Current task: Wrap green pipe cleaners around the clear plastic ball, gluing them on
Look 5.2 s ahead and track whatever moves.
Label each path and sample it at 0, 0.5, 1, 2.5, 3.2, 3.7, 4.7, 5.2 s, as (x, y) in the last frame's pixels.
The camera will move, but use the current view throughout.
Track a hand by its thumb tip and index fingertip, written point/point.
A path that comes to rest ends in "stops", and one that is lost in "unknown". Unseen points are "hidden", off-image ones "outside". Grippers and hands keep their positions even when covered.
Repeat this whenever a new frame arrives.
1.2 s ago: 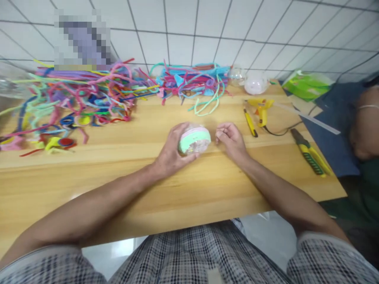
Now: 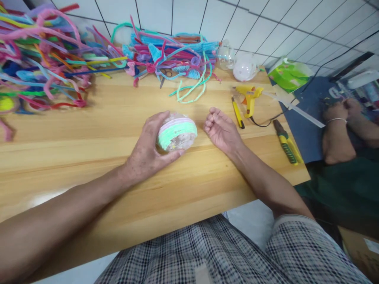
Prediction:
left hand: (183, 152)/(170, 113) (183, 153)/(171, 113) (184, 156)/(170, 112) (172, 147)/(169, 153) (185, 156)/(174, 116) (173, 145)/(178, 120) stops
right hand: (208, 114)/(212, 111) (208, 112)/(211, 111) (208, 110)/(210, 112) (194, 153)/(197, 159) (187, 150)/(192, 123) (188, 149)/(190, 123) stops

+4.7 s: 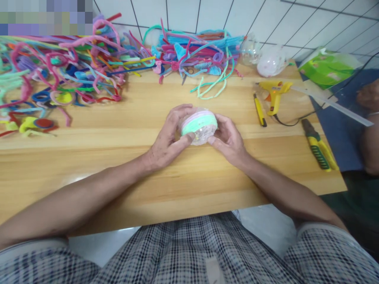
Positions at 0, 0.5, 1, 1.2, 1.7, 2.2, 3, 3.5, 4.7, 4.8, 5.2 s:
left hand: (194, 137)/(198, 113) (195, 137)/(198, 113) (195, 137)/(200, 111) (197, 137)/(201, 112) (194, 136)/(197, 110) (192, 139)/(190, 112) (192, 139)/(190, 111) (195, 139)/(197, 112) (206, 144)/(197, 106) (205, 144)/(196, 105) (202, 148)/(187, 102)

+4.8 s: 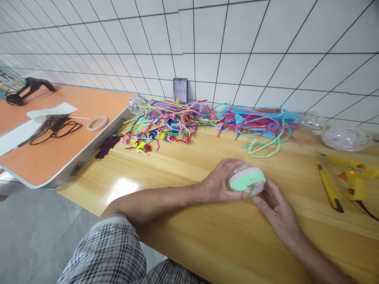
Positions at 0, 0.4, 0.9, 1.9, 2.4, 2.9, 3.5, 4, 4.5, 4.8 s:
clear plastic ball wrapped in pink and green: (247, 180) (244, 181) (244, 181) (244, 183) (241, 181) (239, 181) (239, 182) (231, 182) stops
light green pipe cleaner: (142, 122) (142, 122) (142, 122) (142, 122) (142, 122) (143, 121) (126, 109) (134, 88) (175, 68) (236, 103)
curled light green pipe cleaner: hidden hidden hidden hidden hidden hidden (136, 111) (138, 99) (174, 92) (229, 116)
left hand: (250, 202)/(248, 165) (246, 205)/(240, 160) (248, 207)/(243, 159) (236, 176)/(238, 160) (148, 112)/(152, 114) (138, 124)/(138, 120) (124, 105)/(121, 105) (131, 83)/(126, 84) (176, 64)/(173, 74) (226, 105)/(227, 107)
right hand: (251, 195)/(256, 175) (249, 195)/(253, 173) (251, 194)/(253, 174) (251, 191)/(251, 173) (251, 192)/(250, 175) (250, 191)/(249, 176) (250, 191)/(249, 176) (253, 190)/(250, 176) (255, 191)/(251, 176) (275, 176)/(275, 152)

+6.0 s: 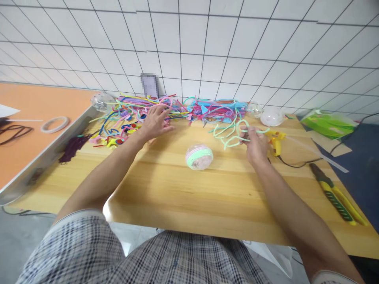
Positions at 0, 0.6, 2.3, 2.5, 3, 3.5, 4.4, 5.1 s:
light green pipe cleaner: (244, 131) (234, 143) (229, 137) (228, 143) (237, 154) (227, 147) (223, 183) (223, 171)
curled light green pipe cleaner: (230, 139) (225, 146) (207, 124) stops
left hand: (175, 128)/(172, 111) (160, 127)/(154, 120) (217, 127)/(213, 122) (223, 146)/(220, 142) (235, 150)/(230, 143) (233, 140)/(222, 136) (203, 189)/(208, 194) (203, 182)/(206, 187)
right hand: (249, 121)/(242, 129) (238, 131)/(233, 138) (229, 133)/(228, 138) (225, 139)/(220, 137) (229, 148)/(233, 135) (233, 144)/(226, 141) (227, 180)/(224, 185) (235, 164)/(233, 167)

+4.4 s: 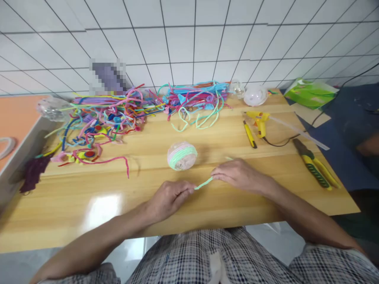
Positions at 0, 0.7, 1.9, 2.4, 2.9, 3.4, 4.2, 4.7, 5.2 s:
light green pipe cleaner: (210, 179) (210, 165) (217, 146) (217, 144) (220, 144) (218, 144) (223, 148) (224, 150) (220, 153)
left hand: (190, 190)/(196, 193) (190, 182)/(195, 185) (213, 172)/(212, 176) (213, 174)/(213, 182) (219, 182)/(220, 191) (218, 181)/(214, 195) (216, 186)/(219, 183) (214, 183)/(215, 193) (210, 184)/(211, 191)
right hand: (213, 176)/(211, 179) (221, 155)/(219, 158) (232, 128)/(229, 130) (210, 167)/(208, 173) (212, 162)/(211, 170) (213, 161)/(212, 168) (214, 157)/(212, 165) (216, 159)/(214, 167) (210, 167)/(212, 172)

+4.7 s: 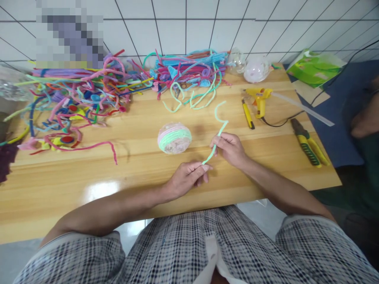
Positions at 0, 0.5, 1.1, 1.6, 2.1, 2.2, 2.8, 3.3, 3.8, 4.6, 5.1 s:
light green pipe cleaner: (221, 130) (217, 134) (218, 134) (222, 133) (220, 138) (222, 141) (224, 131) (226, 135) (225, 137) (222, 137) (220, 145)
left hand: (210, 165)/(211, 175) (207, 166)/(207, 173) (207, 172)/(200, 184) (208, 170)/(196, 179) (211, 169)/(197, 178) (210, 169)/(197, 178) (208, 166)/(199, 177) (208, 170)/(195, 181) (208, 172)/(194, 182) (211, 174)/(209, 176) (222, 165)/(215, 169)
right hand: (213, 139)/(211, 148) (206, 149)/(208, 154) (200, 163)/(207, 166) (201, 161)/(209, 167) (208, 151)/(216, 160) (210, 149)/(218, 160) (210, 139)/(216, 149) (213, 139)/(215, 151) (214, 140)/(215, 153) (214, 140)/(220, 149) (212, 150)/(215, 158)

